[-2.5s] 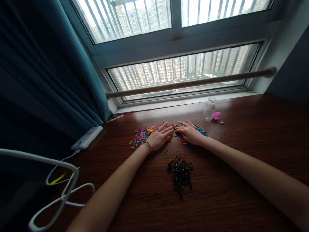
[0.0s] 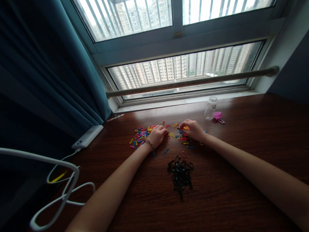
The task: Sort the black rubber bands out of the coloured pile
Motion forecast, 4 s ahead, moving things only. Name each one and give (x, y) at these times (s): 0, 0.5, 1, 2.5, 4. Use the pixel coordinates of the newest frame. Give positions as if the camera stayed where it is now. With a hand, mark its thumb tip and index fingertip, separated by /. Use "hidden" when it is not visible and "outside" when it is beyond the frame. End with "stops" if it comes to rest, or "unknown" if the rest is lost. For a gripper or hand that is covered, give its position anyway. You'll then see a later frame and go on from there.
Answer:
left hand: (166, 132)/(168, 134) (163, 131)/(164, 132) (173, 138)/(173, 138) (165, 135)/(168, 130) (172, 140)/(177, 137)
right hand: (181, 129)/(180, 130) (180, 137)/(176, 137) (182, 135)/(179, 136) (186, 122)/(181, 119) (184, 125)/(179, 126)

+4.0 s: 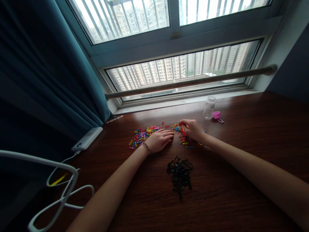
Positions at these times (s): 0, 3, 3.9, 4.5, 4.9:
right hand: (183, 125)/(178, 126) (180, 134)/(179, 134) (182, 131)/(180, 130) (184, 125)/(181, 126) (183, 125)/(179, 123)

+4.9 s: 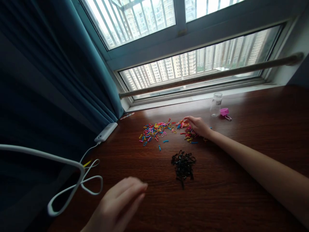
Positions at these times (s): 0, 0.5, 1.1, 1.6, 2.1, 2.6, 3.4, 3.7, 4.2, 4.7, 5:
left hand: (145, 183)/(154, 176) (178, 133)/(181, 127) (167, 123)/(169, 125) (167, 126)/(171, 125) (163, 127)/(168, 120) (163, 127)/(168, 124) unknown

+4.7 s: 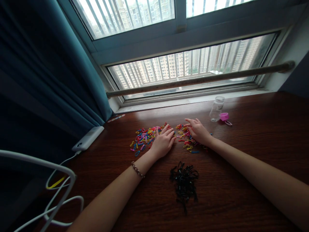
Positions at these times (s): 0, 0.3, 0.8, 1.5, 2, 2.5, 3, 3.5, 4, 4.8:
smaller pile of coloured rubber bands: (188, 138) (188, 137) (188, 138) (191, 139) (190, 138) (190, 139) (193, 140) stops
left hand: (175, 138)/(177, 132) (177, 139)/(178, 128) (176, 137)/(173, 128) (176, 138)/(171, 127) (177, 139)/(176, 131) (176, 139)/(179, 132) (175, 140)/(182, 137) (173, 142)/(181, 138) (174, 145)/(184, 141) (174, 145)/(186, 139)
right hand: (188, 128)/(183, 120) (185, 130)/(182, 121) (186, 128)/(182, 121) (184, 129)/(179, 124) (186, 126)/(183, 121) (182, 131)/(181, 122) (188, 123)/(184, 126) (185, 131)/(183, 135) (186, 130)/(181, 131) (188, 125)/(185, 130)

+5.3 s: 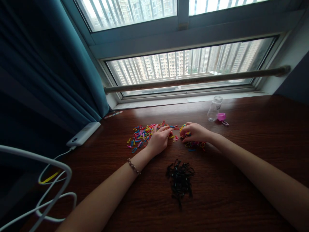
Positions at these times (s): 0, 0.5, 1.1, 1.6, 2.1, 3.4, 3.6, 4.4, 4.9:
left hand: (167, 136)/(174, 130) (176, 147)/(186, 145) (173, 135)/(172, 136) (184, 157)/(182, 158) (176, 141)/(172, 129) (171, 134)/(170, 132) (164, 129)/(164, 129) (164, 131)/(166, 129) (170, 139)/(171, 139)
right hand: (184, 140)/(182, 138) (183, 131)/(181, 127) (182, 139)/(180, 140) (187, 126)/(177, 120) (190, 124)/(182, 117) (188, 127)/(182, 127) (188, 129)/(181, 128) (186, 120)/(184, 119) (178, 121)/(173, 121)

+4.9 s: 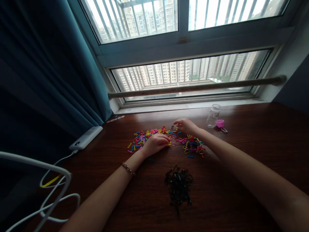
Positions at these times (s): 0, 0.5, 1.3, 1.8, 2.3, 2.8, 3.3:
black rubber band: (173, 128) (182, 133) hidden hidden hidden hidden hidden
pile of coloured rubber bands: (145, 138) (145, 140) (149, 141) (146, 141) (151, 139) (149, 140) (148, 141)
left hand: (170, 145)/(171, 145) (161, 133)/(161, 133) (154, 132)/(155, 129) (162, 136)/(166, 135) (179, 153)/(185, 148) (172, 144)/(175, 142) (166, 142)/(172, 142)
right hand: (178, 127)/(173, 127) (180, 131)/(180, 131) (198, 141)/(194, 140) (201, 138)/(195, 136) (202, 138)/(196, 136) (196, 146)/(189, 146) (197, 147)/(190, 148)

